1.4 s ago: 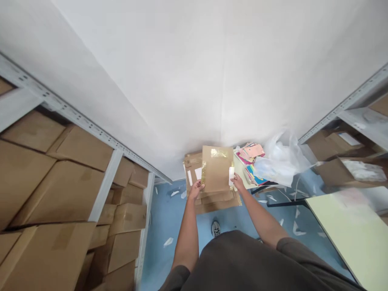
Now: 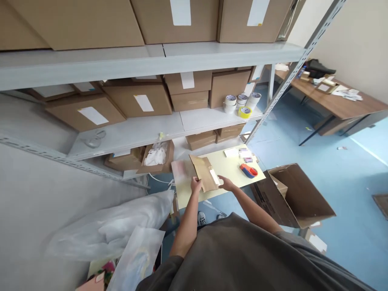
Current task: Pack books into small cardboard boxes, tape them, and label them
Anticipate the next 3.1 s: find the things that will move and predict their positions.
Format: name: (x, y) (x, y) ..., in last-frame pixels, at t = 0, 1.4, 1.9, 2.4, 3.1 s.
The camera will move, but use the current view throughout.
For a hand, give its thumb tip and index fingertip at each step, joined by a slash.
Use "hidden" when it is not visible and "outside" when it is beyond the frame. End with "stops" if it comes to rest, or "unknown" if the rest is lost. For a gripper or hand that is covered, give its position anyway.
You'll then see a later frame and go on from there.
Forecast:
small brown cardboard box: (206, 173) (218, 164) (220, 166) (219, 167) (216, 174)
left hand: (201, 180)/(198, 179) (211, 168)/(206, 163) (211, 169)/(209, 167) (214, 168)/(205, 155) (208, 172)/(206, 170)

